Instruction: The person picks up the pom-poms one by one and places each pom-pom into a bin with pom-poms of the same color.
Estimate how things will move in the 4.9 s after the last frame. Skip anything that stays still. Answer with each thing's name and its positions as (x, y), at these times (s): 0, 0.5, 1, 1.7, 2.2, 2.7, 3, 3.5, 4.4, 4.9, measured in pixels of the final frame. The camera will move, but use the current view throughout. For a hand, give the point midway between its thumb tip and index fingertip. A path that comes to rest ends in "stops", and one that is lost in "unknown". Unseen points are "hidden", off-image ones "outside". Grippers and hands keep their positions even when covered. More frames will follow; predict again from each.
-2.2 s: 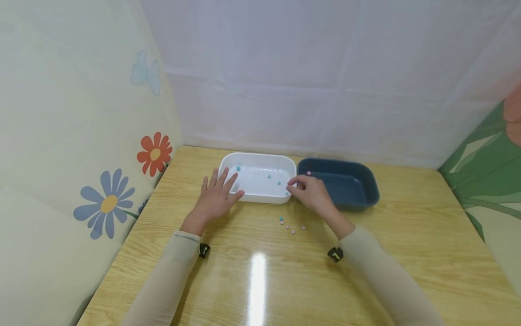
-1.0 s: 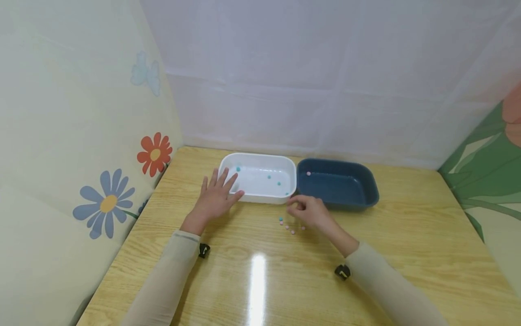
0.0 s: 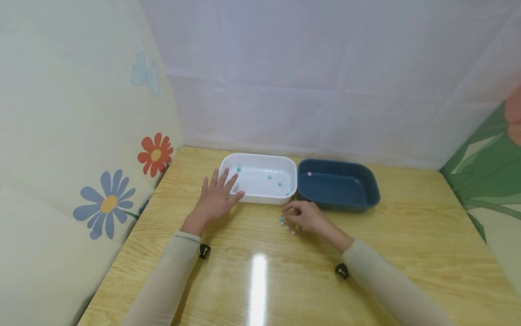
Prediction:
teal pom-pom: (282, 219) (282, 219) (282, 219) (281, 219) (281, 218) (280, 212) (281, 200) (280, 190) (272, 181) hidden
right hand: (274, 215) (273, 216) (272, 219) (272, 220) (272, 219) (272, 212) (272, 202) (271, 190) (263, 181) (259, 178)

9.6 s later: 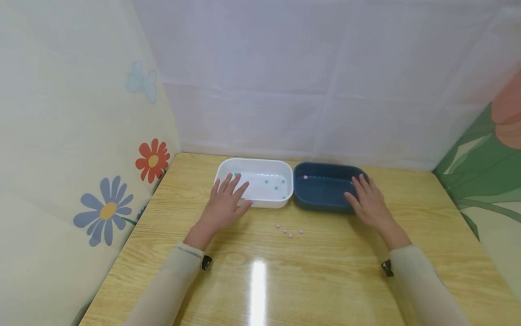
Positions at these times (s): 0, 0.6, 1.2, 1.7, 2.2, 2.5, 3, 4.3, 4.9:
pink pom-pom: (278, 226) (278, 226) (278, 226) (278, 226) (278, 226) (278, 226) (280, 225) (302, 195) (309, 188)
left hand: (241, 192) (261, 213) (269, 226) (269, 226) (270, 227) (270, 227) (271, 226) (293, 196) (298, 189)

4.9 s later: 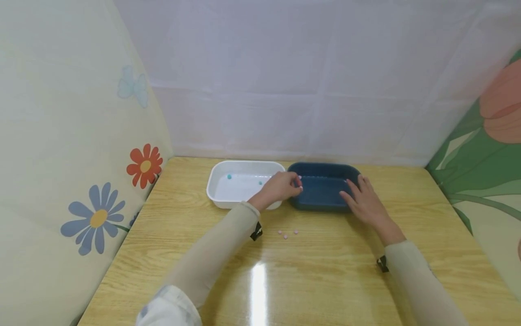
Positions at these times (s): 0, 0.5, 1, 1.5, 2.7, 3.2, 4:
left hand: (292, 189) (292, 184) (288, 187) (280, 205) (272, 228) (272, 231) (272, 234)

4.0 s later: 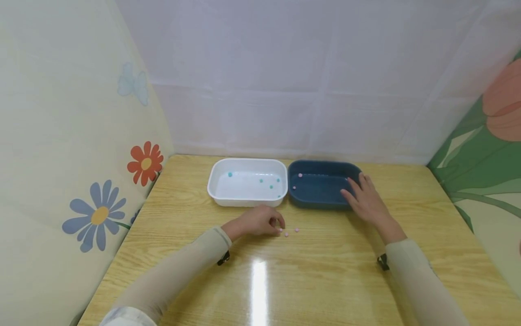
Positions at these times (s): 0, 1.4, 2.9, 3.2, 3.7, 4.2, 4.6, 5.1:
pink pom-pom: (281, 230) (291, 214) (303, 184) stops
left hand: (273, 232) (283, 216) (296, 184) (296, 183) (296, 179) (294, 192) (288, 208) (283, 226)

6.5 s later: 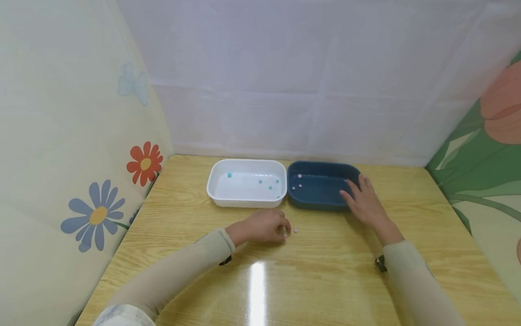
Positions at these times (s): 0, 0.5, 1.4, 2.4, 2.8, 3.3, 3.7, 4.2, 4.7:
pink pom-pom: (286, 235) (285, 235) (291, 229) (301, 199) (301, 191) (301, 185) (297, 188) hidden hidden
left hand: (278, 237) (279, 237) (282, 230) (294, 201) (293, 192) (294, 185) (293, 182) (291, 185) (294, 203)

